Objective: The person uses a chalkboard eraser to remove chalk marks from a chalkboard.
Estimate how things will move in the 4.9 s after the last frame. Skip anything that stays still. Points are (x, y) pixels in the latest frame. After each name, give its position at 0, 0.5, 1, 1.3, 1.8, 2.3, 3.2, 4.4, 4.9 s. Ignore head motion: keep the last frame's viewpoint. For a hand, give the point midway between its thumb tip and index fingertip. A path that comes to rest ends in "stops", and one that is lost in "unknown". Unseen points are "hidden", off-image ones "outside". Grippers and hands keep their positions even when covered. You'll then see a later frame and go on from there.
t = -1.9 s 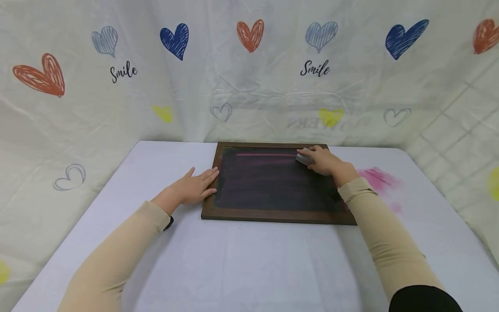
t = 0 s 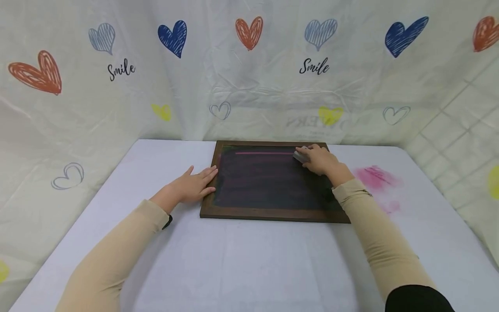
grey chalkboard eraser: (302, 156) (322, 154) (314, 153) (306, 152) (289, 151) (274, 152) (228, 154) (303, 151) (271, 156)
right hand: (307, 156) (330, 151) (322, 150) (313, 150) (296, 149) (280, 149) (233, 151) (309, 150) (276, 155)

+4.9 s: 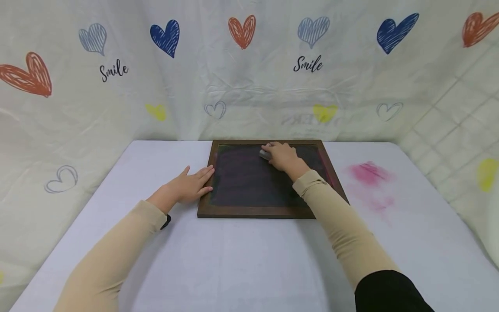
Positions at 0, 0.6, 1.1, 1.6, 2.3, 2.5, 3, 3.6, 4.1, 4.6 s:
grey chalkboard eraser: (267, 154) (226, 182) (263, 157) (297, 148) (239, 159) (230, 167) (265, 150) (296, 149) (292, 160) (284, 186)
right hand: (272, 154) (230, 184) (268, 157) (303, 147) (244, 160) (234, 168) (270, 150) (302, 148) (297, 162) (288, 189)

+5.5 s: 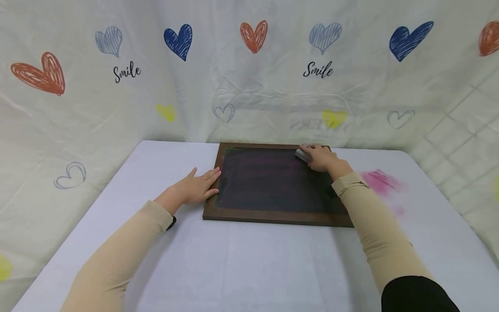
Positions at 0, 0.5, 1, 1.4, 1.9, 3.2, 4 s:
grey chalkboard eraser: (304, 155) (267, 167) (260, 163) (301, 154) (301, 153) (344, 153) (372, 167)
right hand: (311, 154) (272, 168) (267, 163) (308, 153) (309, 151) (353, 149) (384, 164)

